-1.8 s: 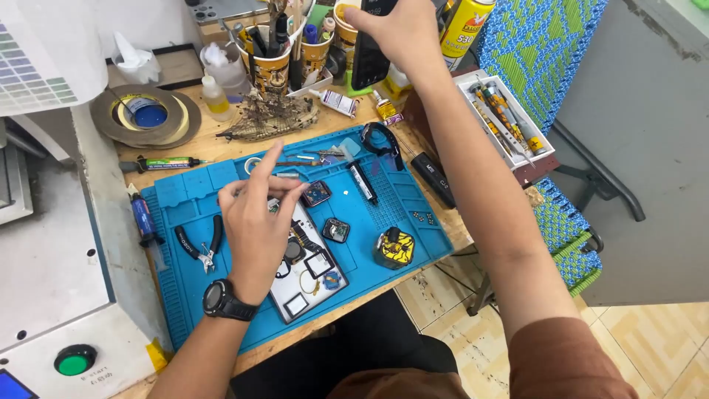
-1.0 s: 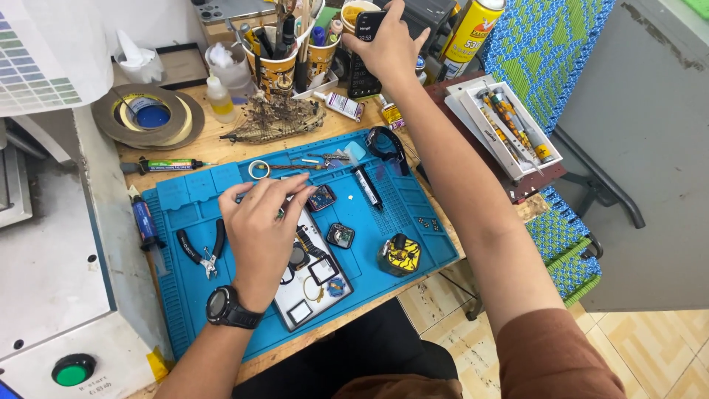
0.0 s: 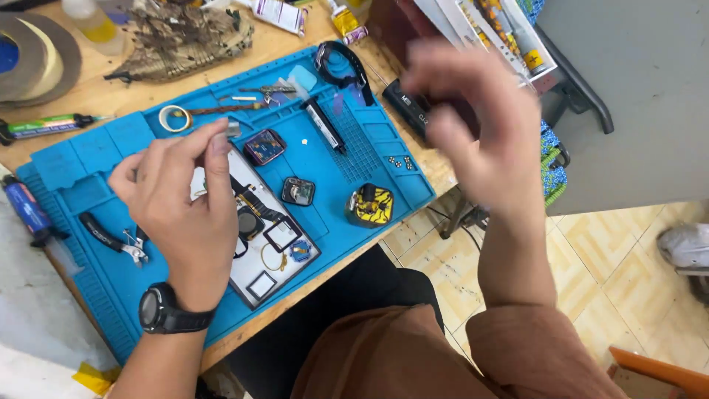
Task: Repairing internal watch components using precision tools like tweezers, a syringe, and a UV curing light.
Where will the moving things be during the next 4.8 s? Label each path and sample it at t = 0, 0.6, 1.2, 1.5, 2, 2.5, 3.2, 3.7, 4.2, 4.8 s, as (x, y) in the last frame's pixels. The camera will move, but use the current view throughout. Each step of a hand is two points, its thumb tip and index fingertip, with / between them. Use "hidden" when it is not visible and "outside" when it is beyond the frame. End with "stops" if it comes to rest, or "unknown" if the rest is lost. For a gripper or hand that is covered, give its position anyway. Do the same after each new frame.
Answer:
yellow and black UV curing lamp: (370, 206) (385, 190) (418, 188) (452, 194) (470, 190) (389, 108) (379, 110) stops
tiny gold watch component: hidden hidden (359, 196) hidden hidden hidden hidden hidden (240, 189) (246, 185)
left hand: (216, 136)/(228, 126) (232, 134)/(235, 125) (301, 162)/(297, 157) (366, 209)/(362, 203) (372, 212)/(365, 210) (372, 217)/(371, 215) (370, 213)/(362, 214) (227, 151)/(212, 136) (247, 205)/(232, 185) (243, 199)/(233, 187)
right hand: (437, 109)/(414, 66) (373, 206)/(391, 158) (403, 207)/(456, 130) (444, 211)/(495, 142) (462, 204)/(508, 147) (376, 127)/(396, 76) outside (224, 118)/(199, 115) (264, 188)/(251, 171) (266, 187)/(251, 171)

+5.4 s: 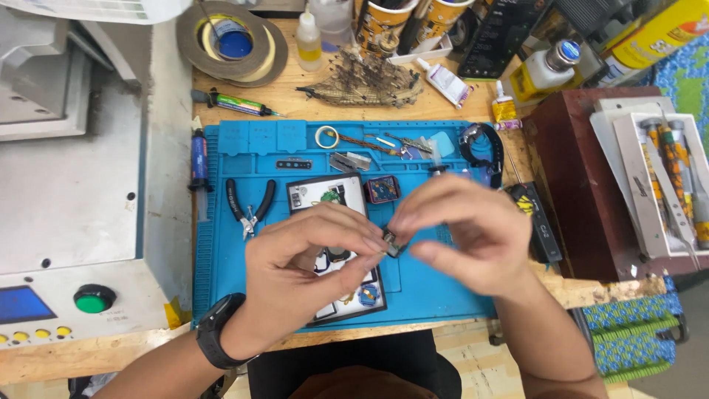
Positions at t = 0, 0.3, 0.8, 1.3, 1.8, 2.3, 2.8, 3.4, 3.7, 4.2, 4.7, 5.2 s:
black syringe with blue and white label: (438, 170) (438, 170) (438, 170) (435, 180) (522, 174) (512, 270) (513, 298) stops
tiny gold watch component: (383, 253) (370, 222) (376, 222) (379, 225) (393, 247) (411, 302) (408, 307) (408, 312) stops
left hand: (376, 261)/(372, 249) (365, 227)/(362, 219) (370, 226)/(367, 216) (373, 233)/(372, 222) (388, 254)/(384, 224) (402, 309)/(403, 294) (400, 313)/(400, 298) (400, 314)/(399, 303) stops
right hand: (410, 249)/(404, 228) (471, 141)/(481, 158) (430, 211)/(462, 191) (429, 208)/(455, 189) (509, 209)/(499, 186) (505, 287)/(486, 257) (506, 317)/(478, 290) (502, 322)/(475, 290) stops

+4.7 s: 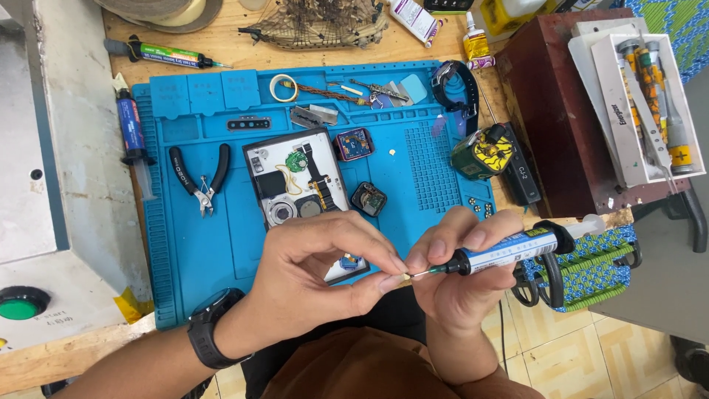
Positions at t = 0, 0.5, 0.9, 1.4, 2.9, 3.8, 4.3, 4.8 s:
black syringe with blue and white label: (510, 249) (509, 245) (508, 245) (508, 245) (503, 239) (500, 237) (500, 235) (521, 221)
tiny gold watch component: (405, 276) (407, 276) (407, 276) (406, 276) (406, 275) (406, 275) (405, 274) (396, 255)
left hand: (396, 281)/(398, 267) (400, 279)/(399, 265) (398, 278)/(400, 268) (398, 277)/(399, 266) (398, 277)/(401, 264) (399, 277)/(402, 263) (399, 277)/(402, 263) (387, 257)/(389, 239)
right hand: (504, 277)/(471, 245) (505, 272)/(471, 243) (506, 270)/(470, 243) (504, 274)/(468, 243) (500, 267)/(465, 242) (503, 265)/(465, 240) (504, 264)/(465, 239) (529, 244)/(486, 222)

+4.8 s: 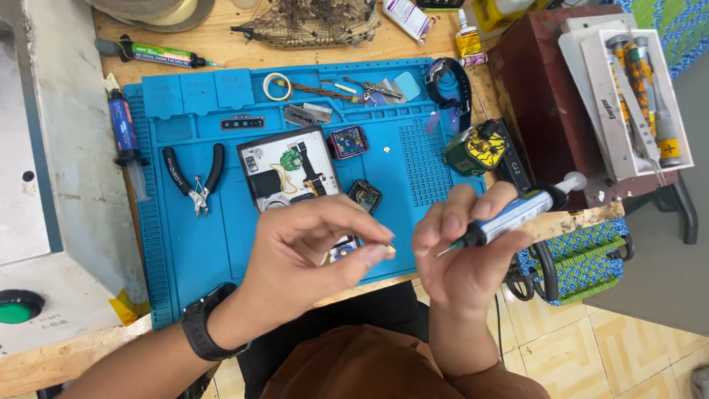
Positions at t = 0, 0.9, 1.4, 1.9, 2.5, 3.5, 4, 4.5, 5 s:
black syringe with blue and white label: (513, 215) (411, 79) (404, 69) (416, 86) stops
long metal tweezers: (638, 120) (638, 120) (638, 120) (638, 120) (638, 120) (638, 120) (627, 108) outside (485, 202)
tiny gold watch component: (390, 250) (320, 152) (326, 155) (305, 140) (322, 154) (322, 160) (346, 182) (353, 213) (346, 213)
left hand: (382, 253)/(383, 234) (311, 159)/(316, 129) (319, 164)/(324, 133) (299, 152)/(299, 121) (315, 165)/(315, 131) (315, 172)/(320, 149) (338, 194)/(345, 167) (345, 223)/(353, 198) (340, 219)/(341, 205)
right hand: (521, 238)/(479, 217) (402, 118)/(426, 92) (399, 103)/(423, 77) (342, 250)/(346, 223) (255, 337)/(282, 290) (422, 392)/(428, 334) (656, 159)/(665, 153) (703, 138)/(575, 120) (441, 217)/(412, 216)

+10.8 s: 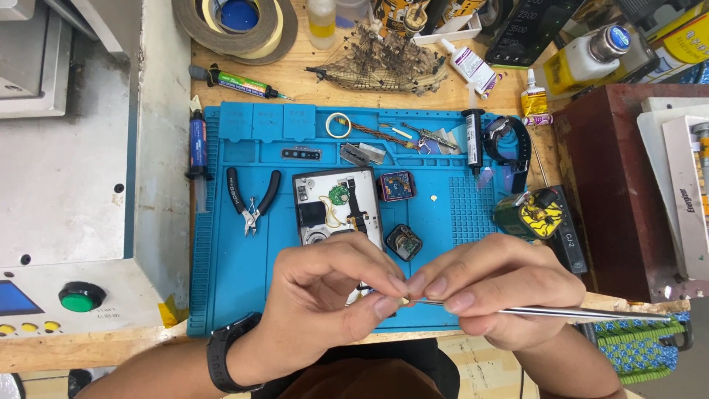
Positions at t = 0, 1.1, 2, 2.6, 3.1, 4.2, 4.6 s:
long metal tweezers: (538, 310) (536, 295) (537, 294) (545, 275) (550, 300) (536, 322) (534, 322)
tiny gold watch component: (404, 300) (403, 307) (403, 305) (398, 285) (402, 294) (397, 314) (396, 312)
left hand: (396, 301)/(396, 288) (398, 307)/(403, 290) (398, 304)/(405, 288) (392, 289)/(394, 271) (395, 296)/(390, 281) (391, 309)/(395, 297) (391, 308)/(394, 295)
right hand: (474, 325)/(456, 305) (483, 322)/(455, 306) (484, 319)/(457, 303) (491, 293)/(464, 281) (491, 317)/(466, 301) (482, 345)/(453, 318) (480, 346)/(452, 318)

